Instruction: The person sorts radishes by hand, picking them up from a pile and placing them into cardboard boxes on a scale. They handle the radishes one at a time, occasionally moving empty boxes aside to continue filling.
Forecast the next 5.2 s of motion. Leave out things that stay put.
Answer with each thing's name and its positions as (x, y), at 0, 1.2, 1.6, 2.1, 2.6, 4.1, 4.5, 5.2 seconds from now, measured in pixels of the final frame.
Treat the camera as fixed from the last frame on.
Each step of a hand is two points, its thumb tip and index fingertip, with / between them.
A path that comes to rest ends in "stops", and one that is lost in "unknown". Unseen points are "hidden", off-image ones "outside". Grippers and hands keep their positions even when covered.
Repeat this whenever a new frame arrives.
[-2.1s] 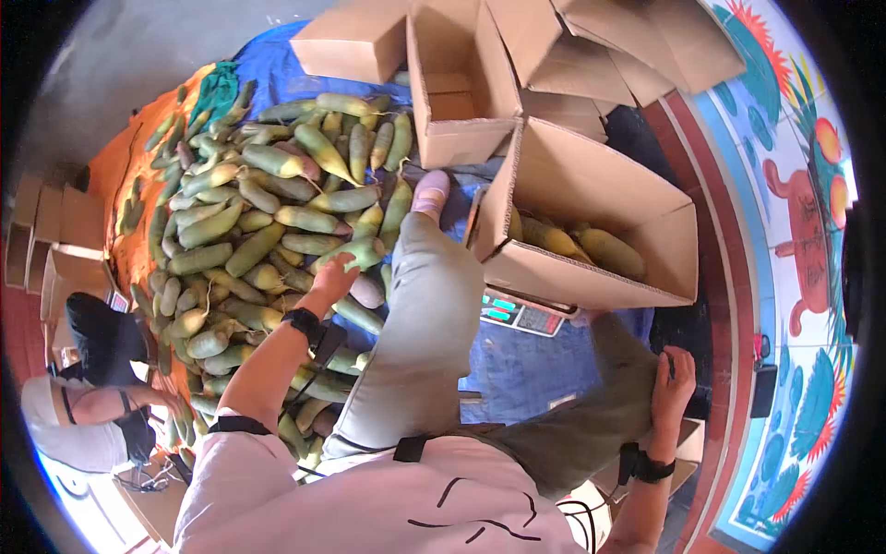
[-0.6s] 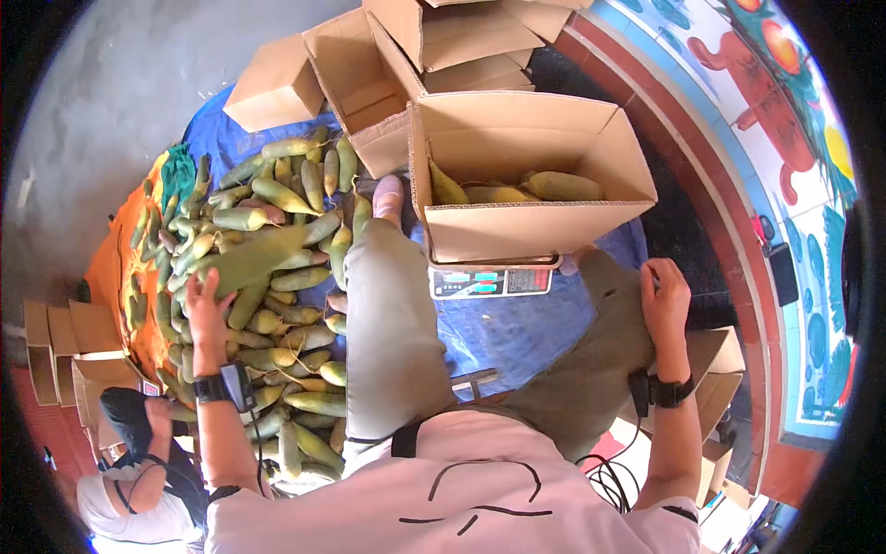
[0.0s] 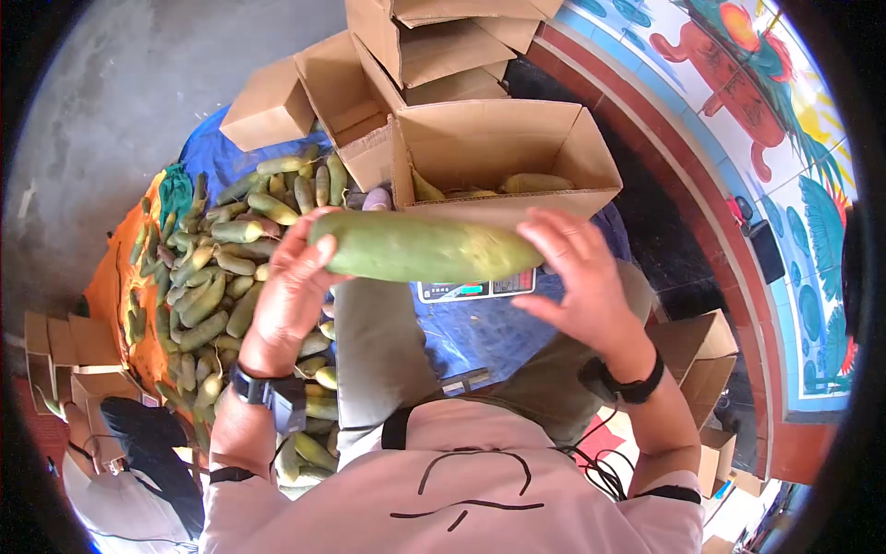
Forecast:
long green radish: (422, 247) (471, 196) stops
long dark green radish: hidden hidden hidden (334, 408) (334, 408) (305, 388) (262, 266) (462, 289)
left hand: (328, 237)/(337, 209) (367, 235)/(386, 215) (303, 231)/(331, 226) (290, 350)/(287, 344) (312, 412)/(302, 395) (298, 398)/(282, 392) (245, 308)/(240, 309) (428, 326)/(422, 278)
right hand: (529, 292)/(532, 225) (536, 172)/(537, 149) (602, 221)/(601, 212) (628, 249)/(627, 244) (626, 249)/(627, 246) (632, 251)/(632, 249) (631, 250)/(631, 246) (534, 301)/(519, 235)

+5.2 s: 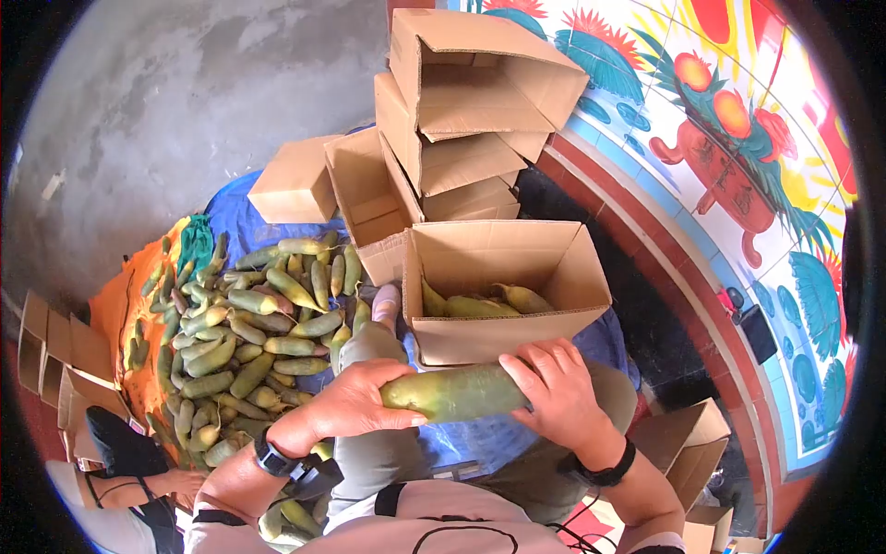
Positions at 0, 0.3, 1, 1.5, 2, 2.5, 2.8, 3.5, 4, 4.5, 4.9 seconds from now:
long dark green radish: (457, 392) (506, 308) (499, 289) (495, 281) stops
short pale green radish: hidden hidden hidden hidden hidden hidden hidden (237, 506) (283, 450) (353, 368) (450, 407)
left hand: (422, 424)/(422, 384) (397, 366)/(395, 324) (389, 368)/(394, 357) (390, 365)/(396, 358) (395, 359)/(402, 356) (391, 355)/(402, 357) (311, 361)/(326, 365) (276, 492)/(265, 490) (282, 441)/(263, 429) (313, 360)/(307, 338) (403, 398)/(401, 379)
right hand: (517, 408)/(505, 357) (569, 340)/(577, 283) (544, 277)/(543, 250) (616, 345)/(617, 332) (600, 366)/(601, 360) (600, 363)/(602, 359) (602, 364)/(603, 359) (599, 360)/(600, 355) (591, 359)/(593, 353) (541, 388)/(546, 368) (470, 435)/(466, 391)

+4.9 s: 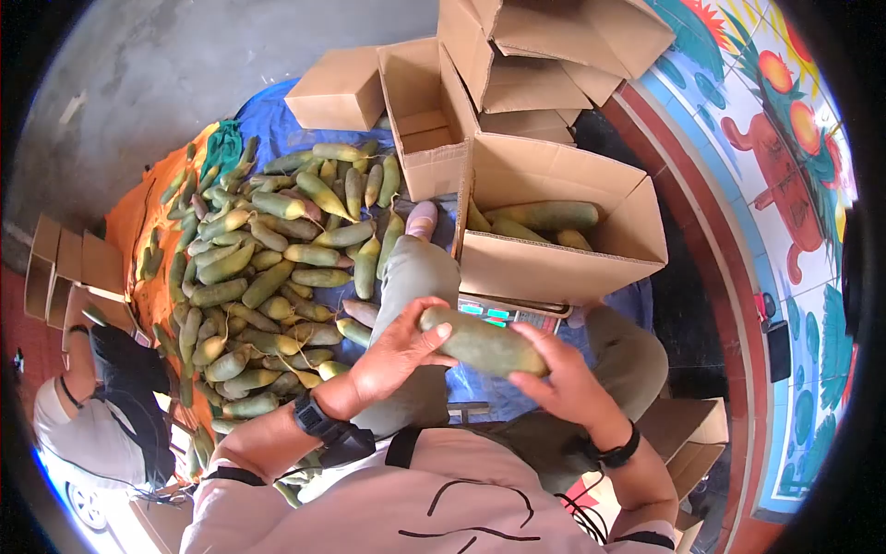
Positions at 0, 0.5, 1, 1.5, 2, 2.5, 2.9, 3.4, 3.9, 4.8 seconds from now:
short pale green radish: (482, 342) (567, 239) stops
green radish with yellow end: (335, 370) (335, 370) (335, 370) (335, 370) (335, 370) (344, 376) (332, 332) (326, 237) (545, 203) (489, 210)
left hand: (449, 325)/(445, 302) (294, 305)/(301, 302) (320, 366)/(316, 362) (304, 366)/(303, 347) (301, 366)/(300, 368) (322, 376)/(318, 386) (319, 339)/(319, 349) (287, 197)/(294, 223) (525, 143)/(533, 154) (443, 268)/(448, 227)
right hand: (514, 379)/(519, 327) (615, 237)/(618, 214) (654, 320)/(653, 315) (651, 324)/(651, 323) (651, 328)/(650, 325) (643, 323)/(645, 320) (648, 328)/(649, 325) (648, 326)/(650, 326) (656, 334)/(657, 334) (656, 333)/(657, 333)

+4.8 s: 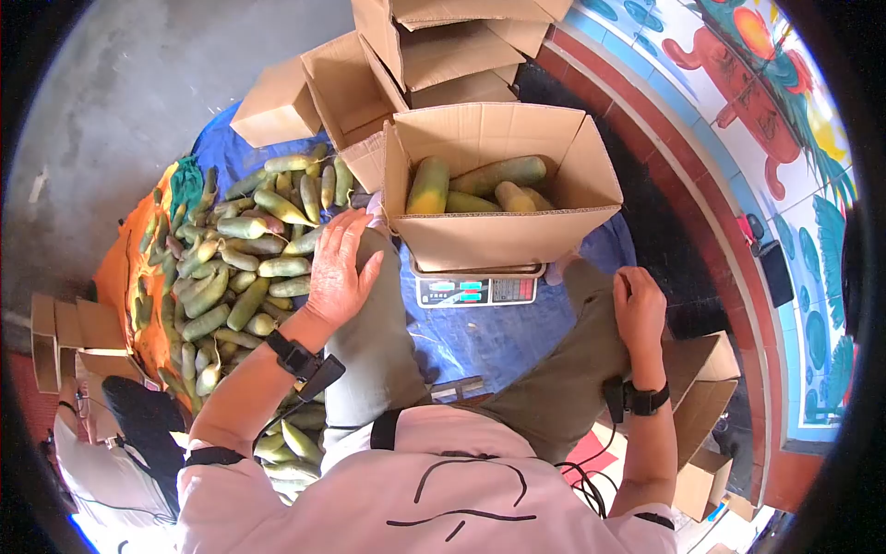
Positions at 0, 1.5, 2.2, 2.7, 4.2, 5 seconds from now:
empty cardboard box: (692, 388) (676, 387) (740, 242) hidden outside outside
left hand: (375, 254)/(367, 214) (387, 259)/(383, 232) (371, 266)/(360, 242) (370, 268)/(360, 247) (341, 262)/(333, 251) (342, 261)/(337, 252)
right hand: (624, 277)/(625, 276) (657, 395)/(662, 391) (724, 372)/(735, 368) (768, 96)/(775, 80) outside (635, 214)/(630, 199)

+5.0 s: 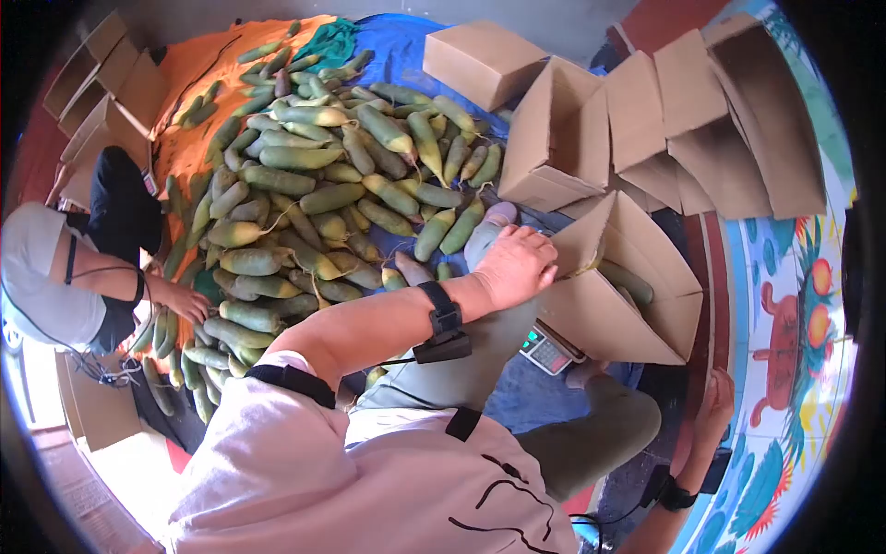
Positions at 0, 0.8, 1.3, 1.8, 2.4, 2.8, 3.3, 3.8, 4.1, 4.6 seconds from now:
open cardboard box: (617, 283) (617, 283) (612, 275) (607, 282) (642, 383) (601, 480) (554, 505) (594, 502) (594, 502) (538, 507)
left hand: (549, 271)/(549, 261) (590, 240)/(581, 226) (605, 234)/(574, 229) (572, 229)/(557, 226) (668, 337)/(657, 337) (621, 436)/(611, 427) (651, 429)/(642, 424) (599, 304)/(591, 300) (563, 300)/(558, 291) (549, 293)/(548, 286)
right hand: (717, 382)/(716, 372) (705, 369)/(706, 363) (679, 330)/(677, 336) (679, 348)/(674, 345) (658, 450)/(654, 454) (594, 536)/(591, 540) (584, 549)/outside (704, 435)/(699, 430) (631, 386)/(628, 380) (537, 416)/(535, 414)

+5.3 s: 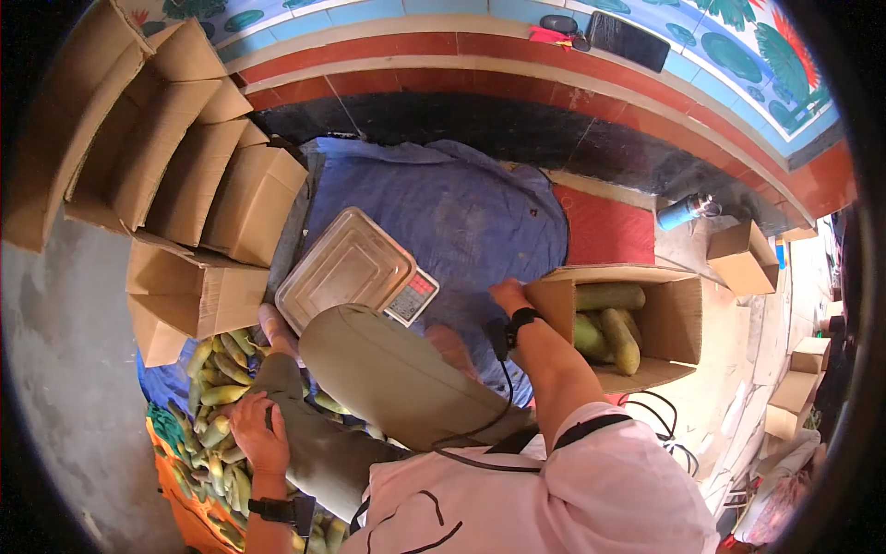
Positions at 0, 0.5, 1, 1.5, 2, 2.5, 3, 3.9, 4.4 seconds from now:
open cardboard box: (616, 328) (691, 345) (711, 308) hidden hidden hidden hidden hidden hidden
empty cardboard box: (66, 118) (66, 118) (66, 118) (66, 118) (62, 115) (51, 122) hidden (205, 261) (226, 332)
left hand: (276, 409)/(269, 406) (273, 410)/(266, 408) (282, 410)/(273, 409) (276, 429)/(266, 428) (264, 433)/(257, 433) (260, 432)/(257, 433) (264, 432)/(260, 434) stops
right hand: (500, 288)/(501, 292) (626, 296)/(630, 296) (564, 228)/(572, 229) (276, 97)/(279, 100) (133, 48)/(150, 40) (125, 49)/(134, 40) unknown

